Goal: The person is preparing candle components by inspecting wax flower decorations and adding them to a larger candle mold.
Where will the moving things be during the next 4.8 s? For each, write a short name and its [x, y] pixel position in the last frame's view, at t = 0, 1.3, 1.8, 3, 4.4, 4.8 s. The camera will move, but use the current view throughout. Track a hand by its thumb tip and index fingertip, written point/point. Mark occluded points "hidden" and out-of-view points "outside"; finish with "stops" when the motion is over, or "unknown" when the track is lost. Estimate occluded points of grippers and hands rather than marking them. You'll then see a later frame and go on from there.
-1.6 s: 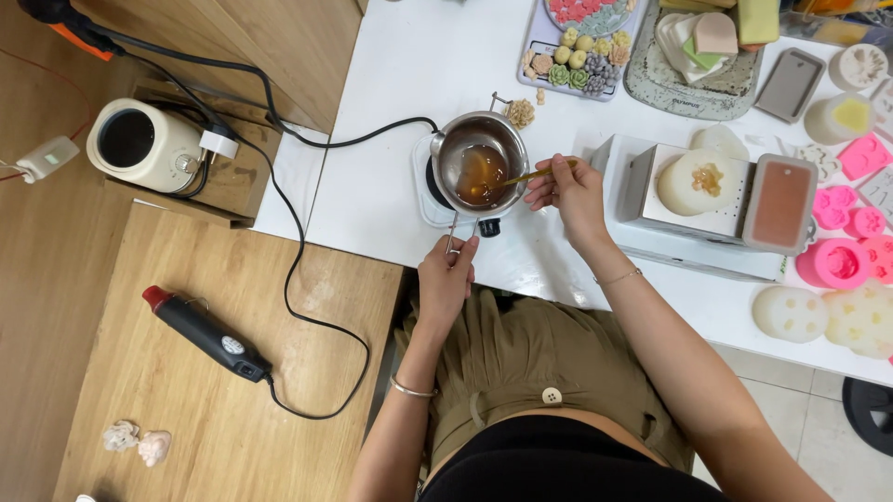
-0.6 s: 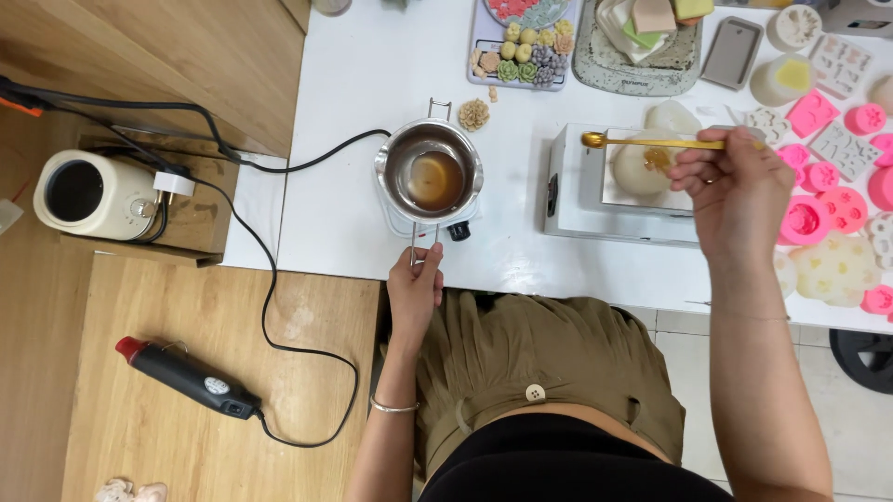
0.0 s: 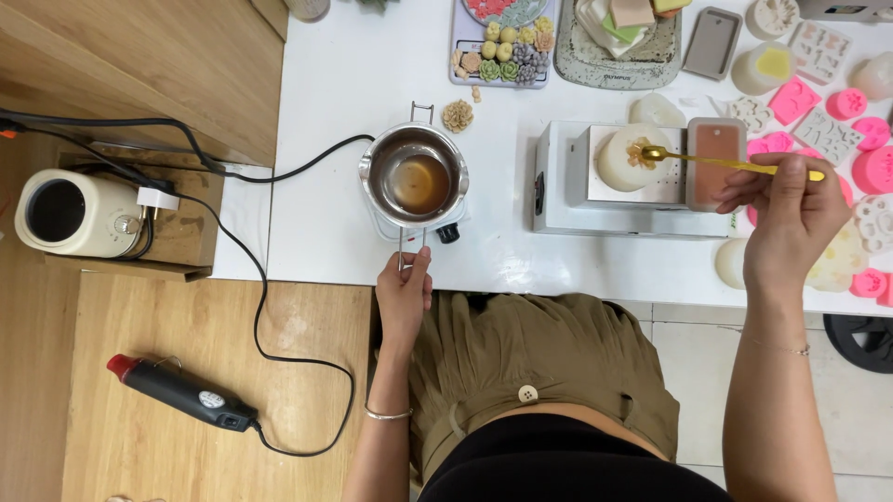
long gold spoon: [733, 165] [470, 180] [577, 150] [668, 175] [501, 164] [659, 146]
right hand: [798, 162]/[764, 181] [506, 151]/[488, 168] [634, 130]/[603, 146] [702, 186]/[677, 183] [554, 141]/[529, 156] [721, 137]/[685, 144]

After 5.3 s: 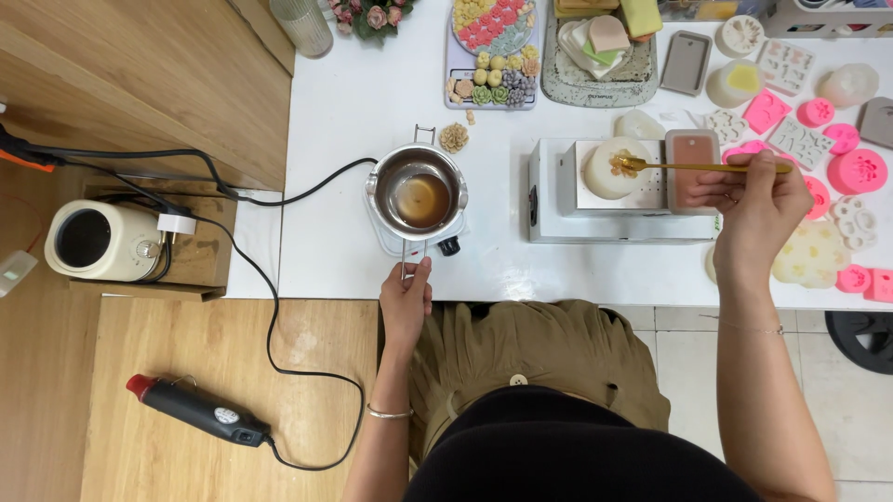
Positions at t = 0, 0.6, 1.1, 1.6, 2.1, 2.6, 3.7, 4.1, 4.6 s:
long gold spoon: [705, 166] [664, 168] [509, 180] [470, 196] [485, 183] [634, 154] [652, 173] [472, 193] [466, 199]
right hand: [766, 151]/[737, 163] [679, 163]/[683, 170] [547, 164]/[531, 169] [495, 172]/[482, 185] [523, 158]/[504, 174] [693, 140]/[661, 150] [669, 188]/[664, 190] [514, 171]/[497, 179] [494, 174]/[480, 188]

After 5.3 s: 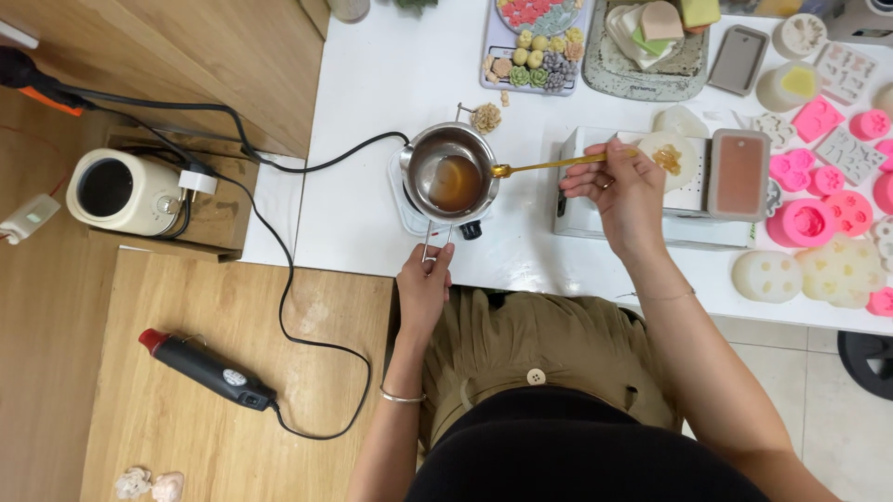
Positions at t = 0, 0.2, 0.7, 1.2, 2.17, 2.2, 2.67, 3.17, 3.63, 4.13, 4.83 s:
long gold spoon: [558, 163] [647, 156] [750, 170] [728, 168] [493, 188] [494, 188] [522, 175] [685, 156] [747, 171] [705, 174] [499, 187]
right hand: [617, 142]/[588, 156] [710, 143]/[674, 154] [812, 168]/[777, 177] [757, 177]/[740, 179] [528, 164]/[510, 178] [528, 164]/[511, 179] [567, 152]/[544, 166] [748, 149]/[713, 157] [809, 170]/[772, 178] [740, 184]/[730, 193] [532, 165]/[517, 176]

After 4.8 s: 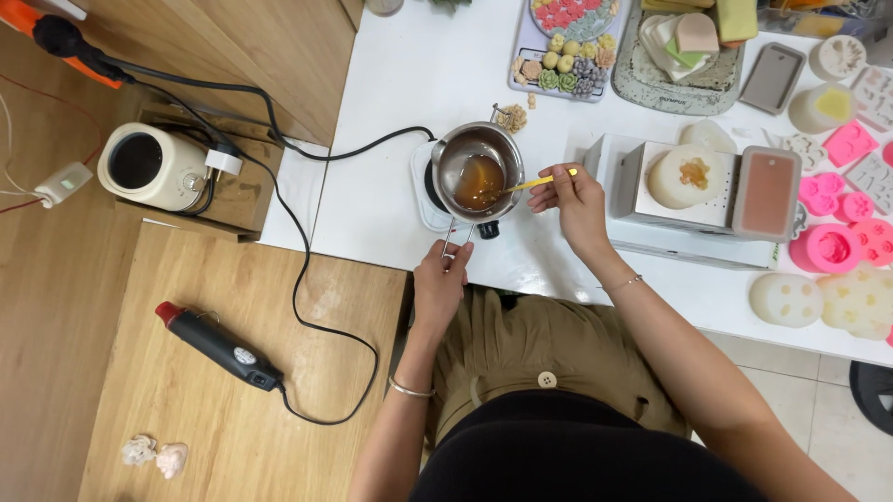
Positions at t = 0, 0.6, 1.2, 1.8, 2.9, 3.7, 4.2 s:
long gold spoon: [523, 185] [527, 181] [657, 166] [780, 188] [718, 159] [514, 191] [548, 178]
right hand: [559, 165]/[543, 175] [570, 160]/[548, 174] [721, 156]/[686, 166] [855, 181]/[815, 190] [748, 158]/[734, 166] [553, 171]/[535, 181] [594, 163]/[572, 172]

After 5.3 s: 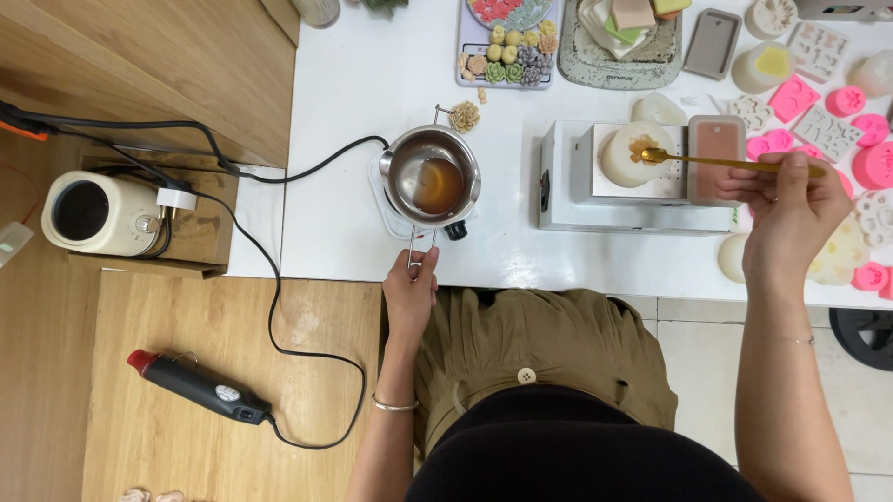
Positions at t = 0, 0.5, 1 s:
long gold spoon: [733, 163] [714, 168] [531, 176]
right hand: [797, 158]/[764, 167] [752, 168]/[738, 177] [574, 157]/[556, 164]

